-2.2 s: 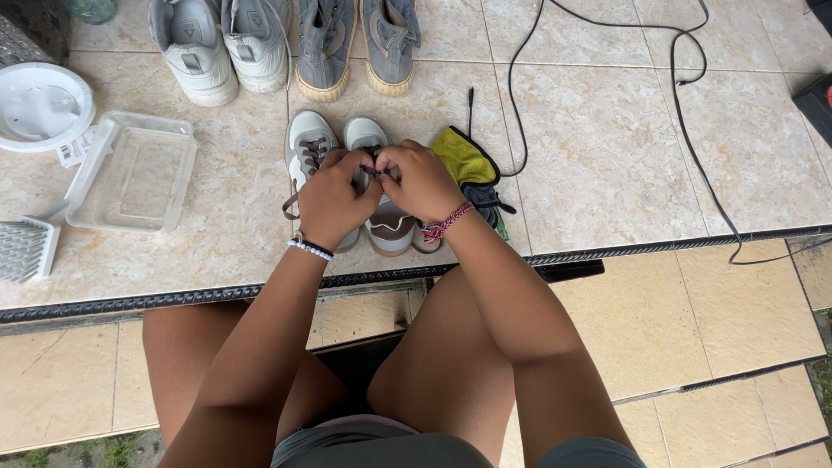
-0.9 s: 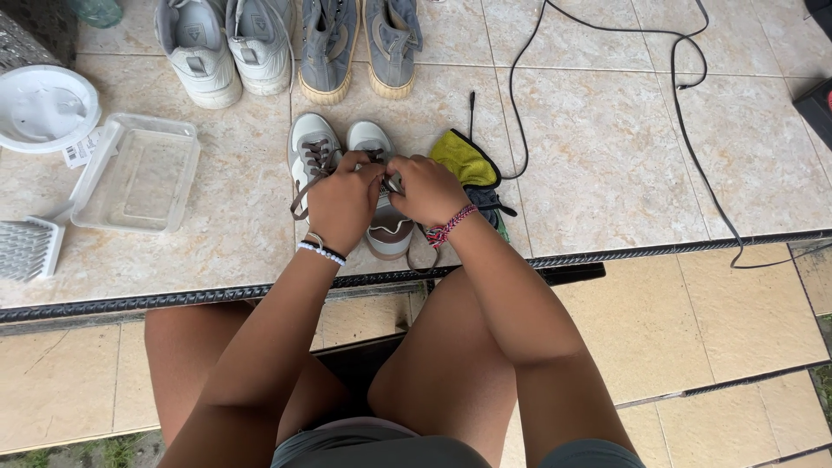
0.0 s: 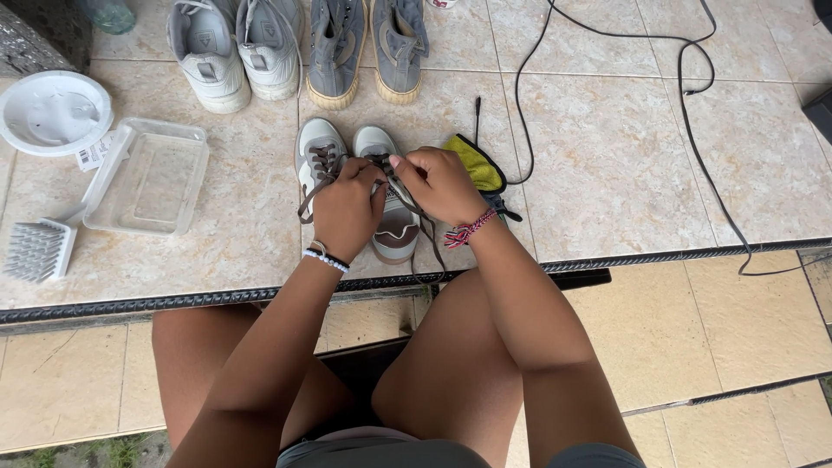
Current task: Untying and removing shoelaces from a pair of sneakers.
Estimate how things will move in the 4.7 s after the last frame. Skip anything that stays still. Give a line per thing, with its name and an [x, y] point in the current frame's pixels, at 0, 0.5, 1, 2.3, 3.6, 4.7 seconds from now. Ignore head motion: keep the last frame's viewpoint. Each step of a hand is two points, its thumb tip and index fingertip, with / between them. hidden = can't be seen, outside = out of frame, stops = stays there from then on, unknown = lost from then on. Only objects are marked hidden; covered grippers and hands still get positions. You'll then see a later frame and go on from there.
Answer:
left hand: [382, 188]/[380, 185] [377, 183]/[375, 179] [362, 171]/[360, 168] [383, 176]/[379, 168] [316, 157]/[332, 177] [381, 185]/[365, 171]
right hand: [395, 159]/[418, 187] [391, 188]/[387, 171] [407, 177]/[398, 169] [405, 176]/[397, 168] [405, 177]/[399, 171] [407, 178]/[391, 167]

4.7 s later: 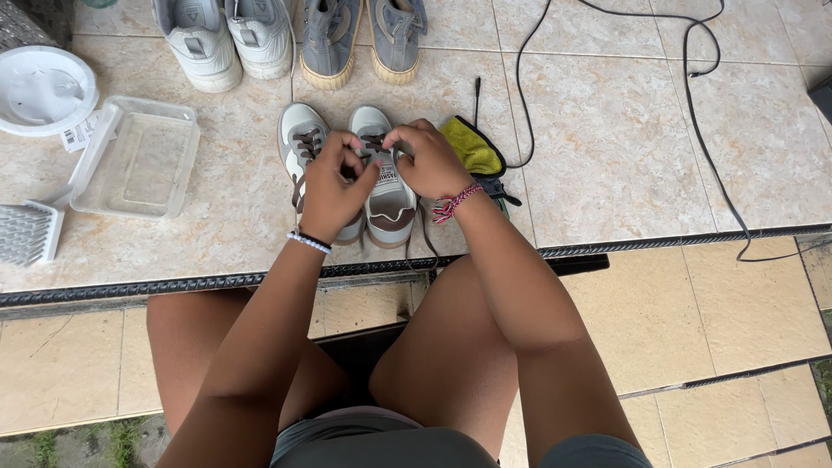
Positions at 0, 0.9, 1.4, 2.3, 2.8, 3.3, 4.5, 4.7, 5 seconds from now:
left hand: [376, 165]/[360, 150] [368, 165]/[358, 157] [365, 172]/[363, 157] [360, 159]/[356, 156] [360, 160]/[354, 158] [359, 160]/[351, 161] [365, 165]/[357, 166] [364, 163]/[354, 169] [359, 164]/[350, 167]
right hand: [404, 158]/[387, 146] [374, 147]/[375, 153] [378, 156]/[374, 153] [375, 162]/[371, 157] [371, 163]/[371, 160] [388, 152]/[390, 147] [373, 145]/[369, 151] [367, 152]/[374, 161] [392, 121]/[387, 126]

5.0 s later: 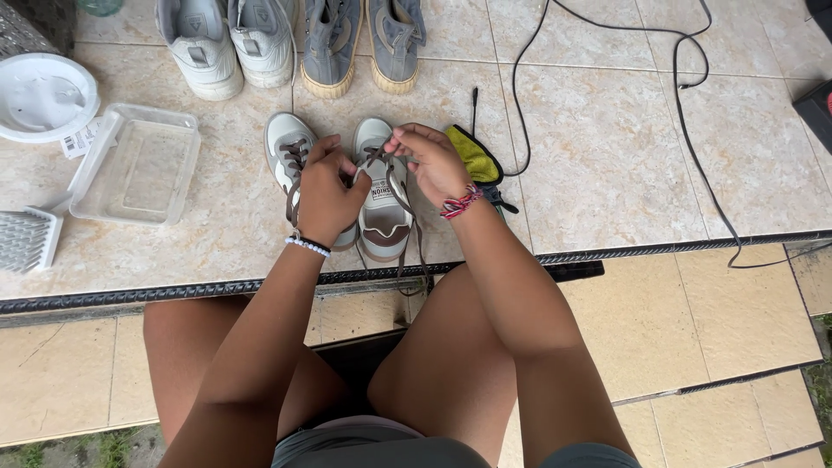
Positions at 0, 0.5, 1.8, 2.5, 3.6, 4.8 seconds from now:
brown shoelace: [382, 156] [374, 161] [385, 165] [375, 162] [403, 165] [387, 162]
left hand: [361, 174]/[352, 177] [365, 174]/[353, 177] [355, 171]/[348, 173] [356, 171]/[351, 171] [354, 179]/[363, 160] [367, 172]/[370, 167]
right hand: [394, 132]/[389, 137] [377, 169]/[380, 177] [426, 119]/[418, 139] [386, 170]/[379, 156] [418, 151]/[413, 137] [392, 179]/[386, 158]

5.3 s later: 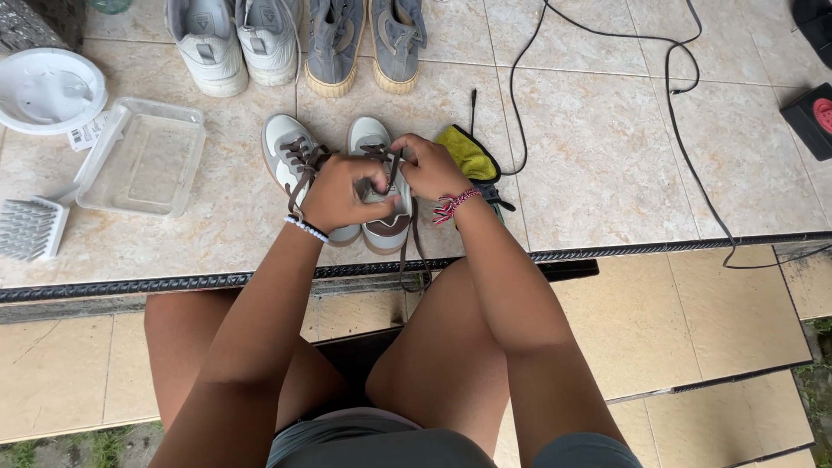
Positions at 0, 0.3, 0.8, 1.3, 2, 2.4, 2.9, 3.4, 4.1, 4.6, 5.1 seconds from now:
left hand: [396, 197]/[380, 193] [397, 181]/[358, 202] [376, 164]/[386, 153] [369, 167]/[373, 167] [381, 168]/[382, 162] [382, 172]/[382, 168] [384, 168]/[382, 168] [382, 163]/[381, 163] [376, 148]/[386, 159] [388, 169]/[381, 161] [386, 173]/[385, 169]

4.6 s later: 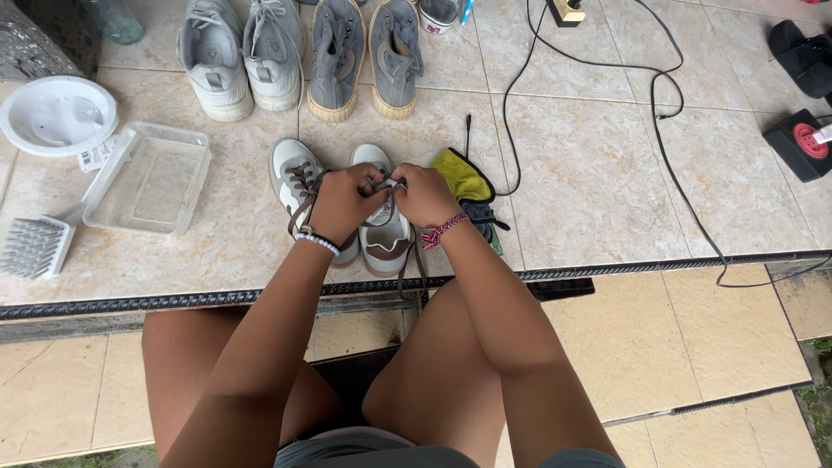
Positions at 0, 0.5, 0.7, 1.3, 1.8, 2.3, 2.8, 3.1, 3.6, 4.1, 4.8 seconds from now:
left hand: [386, 189]/[379, 182] [383, 193]/[383, 190] [382, 192]/[383, 190] [378, 177]/[381, 180] [377, 175]/[381, 180] [374, 175]/[379, 180] [374, 175]/[379, 181] [374, 176]/[378, 182] [374, 174]/[378, 180] [368, 169]/[373, 176] [375, 173]/[381, 187]

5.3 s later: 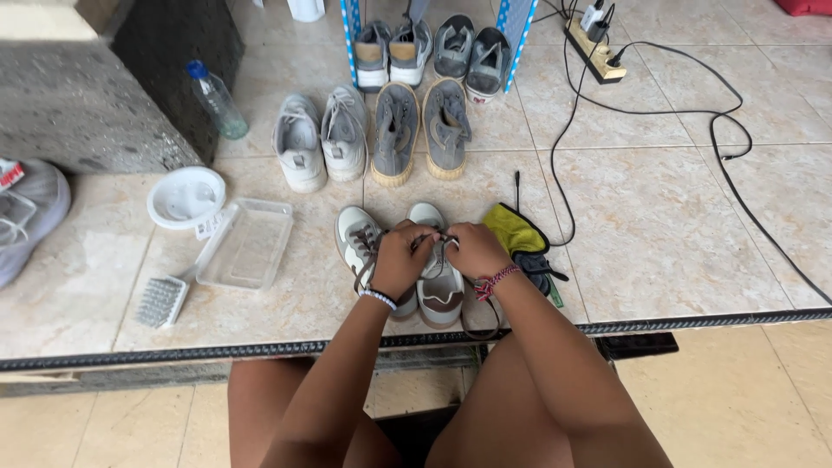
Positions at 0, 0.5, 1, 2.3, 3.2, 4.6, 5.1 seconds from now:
left hand: [434, 230]/[439, 232] [431, 230]/[435, 236] [430, 225]/[435, 239] [438, 245]/[441, 241] [443, 243]/[442, 252] [429, 235]/[434, 238] [433, 235]/[438, 241]
right hand: [449, 243]/[447, 235] [451, 244]/[447, 237] [446, 245]/[446, 236] [453, 245]/[450, 244] [453, 248]/[453, 242] [463, 240]/[463, 234] [454, 244]/[451, 237]

